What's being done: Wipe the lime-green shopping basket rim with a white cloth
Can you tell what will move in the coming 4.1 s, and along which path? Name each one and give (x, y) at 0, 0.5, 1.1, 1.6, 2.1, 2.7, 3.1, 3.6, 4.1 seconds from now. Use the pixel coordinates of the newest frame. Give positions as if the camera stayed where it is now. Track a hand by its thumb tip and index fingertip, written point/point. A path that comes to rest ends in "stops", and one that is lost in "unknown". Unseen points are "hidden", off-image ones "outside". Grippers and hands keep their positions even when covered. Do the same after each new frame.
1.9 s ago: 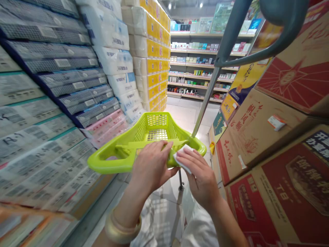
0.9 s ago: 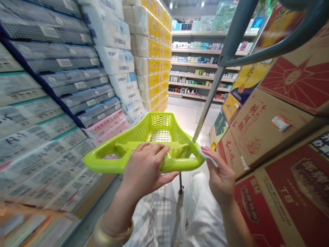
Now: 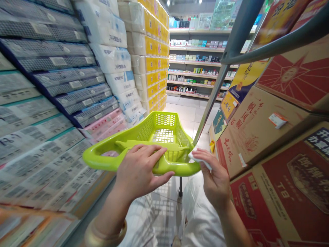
lime-green shopping cart: (158, 139) (159, 139) (159, 140) (159, 140) (158, 141) (159, 141) (162, 142) (163, 139) (168, 141)
white cloth: (199, 157) (206, 162) (204, 175) (184, 170) (184, 164) (199, 161) (194, 166) (178, 174) (175, 168)
left hand: (172, 172)/(166, 150) (170, 173)/(166, 151) (170, 174)/(165, 152) (172, 175)/(166, 152) (174, 179)/(167, 153) (166, 176)/(165, 154) (151, 163)/(158, 153) (181, 180)/(182, 150) (166, 159)/(169, 148)
right hand: (199, 162)/(192, 157) (208, 168)/(204, 160) (203, 186)/(202, 178) (191, 184)/(180, 179) (187, 165)/(178, 165) (205, 168)/(195, 162) (198, 173)/(191, 166) (185, 188)/(182, 180) (177, 176)/(171, 168)

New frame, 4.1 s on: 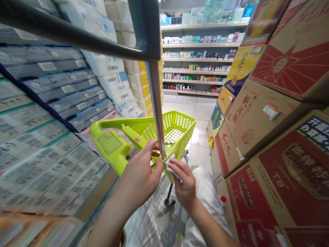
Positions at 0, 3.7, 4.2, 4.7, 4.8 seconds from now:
white cloth: (171, 166) hidden (165, 155) (153, 167) (152, 170)
left hand: (161, 157)/(163, 146) (149, 168)/(148, 166) (143, 174)/(141, 172) stops

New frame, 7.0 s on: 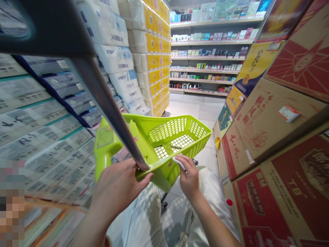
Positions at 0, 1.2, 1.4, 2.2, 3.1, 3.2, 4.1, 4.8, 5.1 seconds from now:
lime-green shopping cart: (164, 143) (164, 143) (163, 142) (162, 140) (161, 141) (160, 141) (157, 143) stops
white cloth: (179, 162) (174, 154) (164, 160) (174, 152) (182, 149) (171, 153) stops
right hand: (182, 166)/(174, 159) (175, 160)/(166, 151) (170, 162)/(159, 154) (178, 156)/(169, 149) (181, 156)/(173, 146) (176, 158)/(168, 149) (177, 160)/(169, 149) stops

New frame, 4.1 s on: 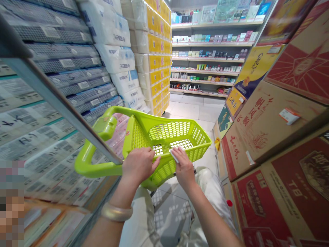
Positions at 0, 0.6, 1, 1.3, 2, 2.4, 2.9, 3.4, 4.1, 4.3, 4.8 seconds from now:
white cloth: (174, 154) (174, 154) (174, 153) (191, 150) (196, 159) (195, 160) (191, 161) (177, 162) (188, 162) (194, 161) (196, 162)
left hand: (159, 157)/(151, 160) (157, 155)/(150, 159) (155, 152)/(147, 157) (146, 148)/(139, 156) (172, 159)/(174, 155) (170, 158)/(172, 159) stops
right hand: (179, 160)/(171, 150) (179, 159)/(171, 150) (180, 158)/(172, 148) (193, 156)/(186, 146) (196, 164)/(190, 153) (198, 166)/(192, 154) (194, 167)/(187, 156) (180, 168)/(172, 158) (191, 168)/(184, 157) (196, 166)/(189, 155) (199, 167)/(192, 156)

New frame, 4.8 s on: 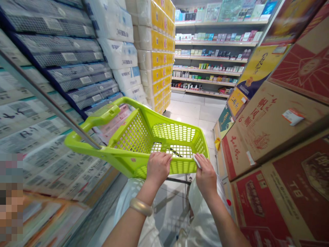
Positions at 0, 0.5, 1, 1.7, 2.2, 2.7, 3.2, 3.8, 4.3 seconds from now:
lime-green shopping cart: (154, 142) (155, 143) (154, 142) (156, 142) (161, 136) (167, 134) (171, 136) stops
white cloth: (197, 161) (195, 162) (184, 162) (203, 165) (198, 167) (187, 169) (182, 169) (198, 168) (201, 166)
left hand: (171, 158)/(172, 159) (170, 158)/(172, 158) (170, 158)/(172, 158) (171, 160)/(172, 160) (169, 159)/(169, 146) (178, 174)/(178, 163) (174, 176)/(176, 166) (175, 179)/(177, 169) (174, 180)/(174, 175)
right hand: (199, 166)/(193, 155) (198, 167)/(190, 156) (187, 167)/(178, 156) (207, 170)/(198, 160) (202, 173)/(194, 163) (196, 177)/(184, 168) (192, 181)/(180, 170) (201, 177)/(191, 165) (205, 173)/(196, 161)

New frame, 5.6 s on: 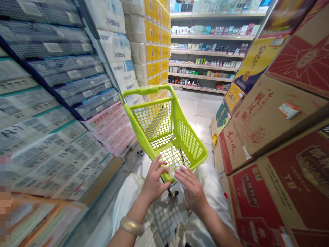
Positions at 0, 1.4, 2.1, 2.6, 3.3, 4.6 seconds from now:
white cloth: (179, 172) (177, 172) (201, 158) (173, 169) (198, 158) (175, 163)
left hand: (168, 179)/(168, 175) (167, 179)/(167, 176) (167, 179)/(166, 177) (164, 177)/(164, 174) (161, 177)/(160, 173) (171, 182)/(169, 175)
right hand: (185, 184)/(174, 174) (185, 183)/(172, 174) (206, 165)/(197, 156) (178, 182)/(166, 174) (201, 163)/(192, 159) (179, 175)/(167, 172)

